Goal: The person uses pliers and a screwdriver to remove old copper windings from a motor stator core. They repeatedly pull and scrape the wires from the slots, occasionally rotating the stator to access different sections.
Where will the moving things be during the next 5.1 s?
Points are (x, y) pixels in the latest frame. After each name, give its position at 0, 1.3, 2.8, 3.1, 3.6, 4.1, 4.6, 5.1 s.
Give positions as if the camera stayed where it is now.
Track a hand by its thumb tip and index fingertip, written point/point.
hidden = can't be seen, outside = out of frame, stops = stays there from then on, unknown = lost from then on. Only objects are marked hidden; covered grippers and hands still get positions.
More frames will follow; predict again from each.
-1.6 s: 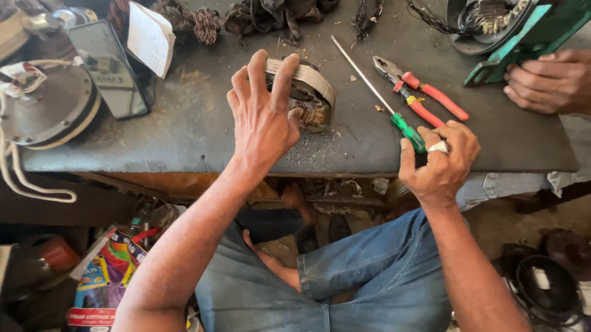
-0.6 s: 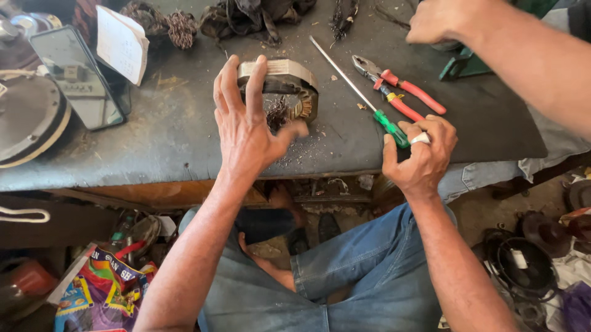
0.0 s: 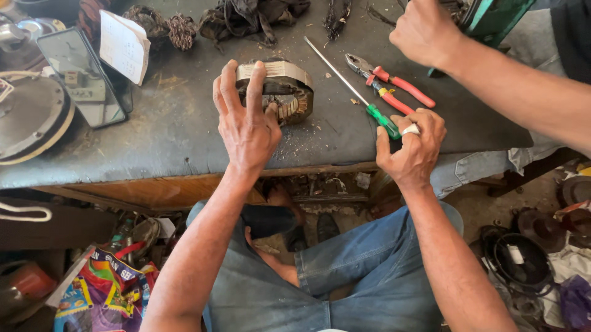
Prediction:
ring-shaped motor stator with copper windings: (275, 92) (272, 82) (275, 92) (301, 111) (299, 108) (300, 113) (292, 113) (291, 115)
red-handled pliers: (385, 84) (380, 80) (307, 166) (303, 180) (306, 191) (309, 193) (303, 191) (310, 192)
left hand: (267, 109)/(260, 67) (249, 116)/(296, 69) (285, 78)/(279, 49) (296, 102)/(317, 73) (303, 112)/(306, 69) (294, 117)/(313, 80) (286, 107)/(298, 76) (282, 111)/(284, 76)
right hand: (381, 131)/(393, 119) (395, 108)/(401, 94) (329, 194)/(321, 183) (312, 212)/(312, 195) (309, 230)/(311, 189) (318, 227)/(300, 204) (313, 228)/(313, 215) (316, 220)/(307, 214)

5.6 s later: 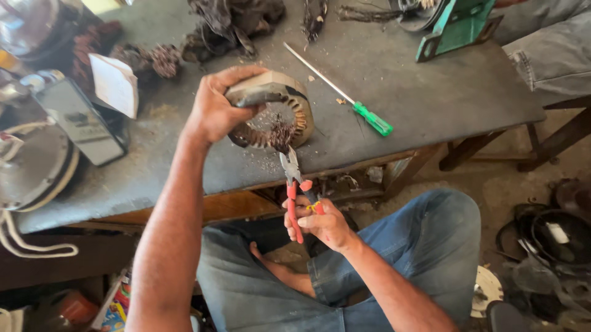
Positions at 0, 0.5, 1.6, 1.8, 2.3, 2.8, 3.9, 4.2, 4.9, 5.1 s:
ring-shaped motor stator with copper windings: (271, 111) (271, 121) (267, 127) (266, 122) (268, 120) (271, 119) (272, 125) (275, 122) stops
red-handled pliers: (298, 191) (299, 198) (307, 201) (284, 212) (289, 204) (294, 198) (388, 54) (381, 59) stops
long green-handled screwdriver: (337, 89) (337, 89) (337, 89) (337, 89) (337, 89) (337, 89) (337, 89) (346, 80) (396, 194) (395, 196)
left hand: (262, 109)/(266, 74) (259, 110)/(274, 79) (258, 125)/(256, 89) (256, 122)/(250, 83) (259, 120)/(250, 82) (261, 124)/(256, 83) (265, 122)/(266, 86) (268, 122)/(267, 85) (272, 130)/(273, 93) (272, 129)/(272, 93)
right hand: (302, 220)/(287, 206) (310, 230)/(289, 214) (319, 224)/(306, 215) (304, 237)/(292, 231) (320, 253)/(297, 217) (302, 245)/(291, 211) (392, 96)/(401, 61) (394, 115)/(387, 90) (463, 232)/(451, 203) (465, 232)/(452, 205)

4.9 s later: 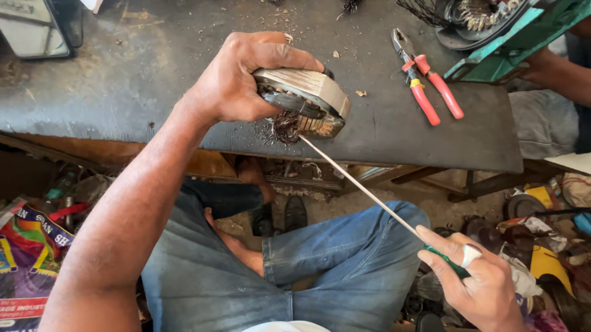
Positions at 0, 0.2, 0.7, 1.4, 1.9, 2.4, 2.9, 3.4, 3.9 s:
ring-shaped motor stator with copper windings: (302, 101) (302, 103) (304, 98) (306, 94) (304, 95) (303, 95) (300, 92) (293, 91) (287, 88)
long green-handled screwdriver: (386, 208) (385, 210) (405, 202) (408, 208) (389, 202) (373, 204) (366, 199) (359, 193) (343, 204)
left hand: (294, 105)/(314, 66) (293, 104)/(312, 65) (296, 103)/(316, 64) (294, 103)/(317, 60) (296, 98)/(314, 58) (290, 97)/(311, 59) (286, 95)/(310, 55) (282, 85)/(304, 45) (269, 84)/(287, 44)
right hand: (427, 256)/(428, 229) (430, 257)/(428, 231) (467, 254)/(460, 217) (478, 267)/(467, 236) (460, 259)/(445, 236) (423, 250)/(417, 224) (399, 242)/(397, 219) (394, 233)/(392, 225) (363, 247)/(364, 226)

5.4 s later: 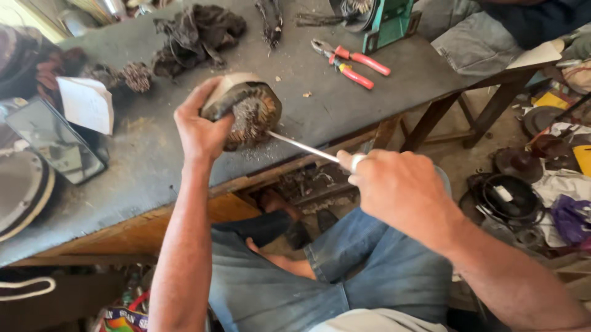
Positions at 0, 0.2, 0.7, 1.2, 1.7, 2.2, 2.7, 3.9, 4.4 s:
ring-shaped motor stator with copper windings: (243, 111) (231, 104) (227, 104) (233, 106) (234, 106) (233, 107) (250, 115) (244, 118) (247, 110)
red-handled pliers: (347, 61) (347, 61) (347, 61) (344, 57) (316, 176) (299, 166) (290, 181) (295, 206) (284, 178)
long green-handled screwdriver: (328, 156) (336, 157) (356, 75) (317, 72) stops
left hand: (224, 105)/(218, 73) (212, 100)/(206, 71) (208, 102)/(200, 73) (213, 109)/(211, 77) (216, 107)/(217, 75) (216, 110)/(217, 77) (236, 113)/(241, 84) (233, 117)/(232, 82) (251, 133)/(228, 80)
right hand: (356, 181)/(345, 157) (372, 182)/(361, 156) (391, 105)/(388, 94) (348, 67)/(360, 64) (331, 198)/(322, 188) (313, 176)/(308, 176) (291, 193)/(283, 191) (298, 217)/(293, 216) (308, 175)/(295, 191)

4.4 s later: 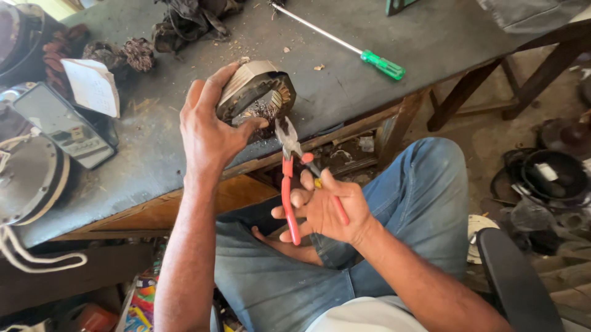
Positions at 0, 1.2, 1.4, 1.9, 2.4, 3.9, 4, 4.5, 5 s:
ring-shaped motor stator with copper windings: (257, 98) (258, 114) (256, 109) (251, 106) (256, 109) (256, 103) (249, 93) (252, 109) (256, 87)
red-handled pliers: (300, 171) (292, 176) (293, 177) (296, 170) (288, 172) (304, 167) (302, 158) (282, 162) (295, 160)
left hand: (263, 122)/(233, 65) (244, 128)/(232, 90) (241, 124)/(232, 81) (237, 122)/(227, 80) (245, 126)/(236, 86) (251, 131)/(246, 77) (248, 122)/(241, 67) (250, 120)/(246, 79) (249, 97)/(243, 59)
right hand: (326, 168)/(312, 186) (288, 200)/(275, 196) (288, 202)/(286, 187) (307, 181)/(296, 183) (292, 187)/(277, 190) (297, 179)/(304, 179) (302, 174)/(309, 173) (277, 178)/(274, 174) (299, 187)/(305, 179)

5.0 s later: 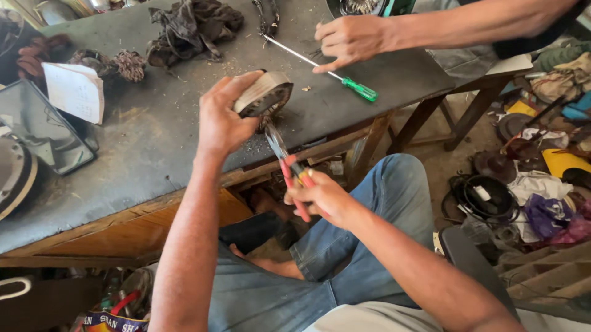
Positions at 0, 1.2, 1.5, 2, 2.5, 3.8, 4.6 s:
ring-shaped motor stator with copper windings: (264, 98) (254, 92) (260, 102) (249, 104) (244, 97) (245, 99) (235, 85)
red-handled pliers: (290, 167) (299, 138) (297, 145) (292, 154) (276, 142) (285, 145) (274, 127)
left hand: (257, 106)/(255, 73) (246, 100)/(241, 64) (256, 108)/(260, 76) (236, 122)/(242, 84) (229, 105)/(233, 69) (230, 110)/(234, 74) (228, 88)/(225, 56)
right hand: (292, 192)/(296, 186) (318, 163)/(309, 148) (314, 169)/(313, 160) (306, 191)/(307, 178) (283, 175)/(286, 166) (297, 151)/(292, 153) (286, 148)/(278, 121)

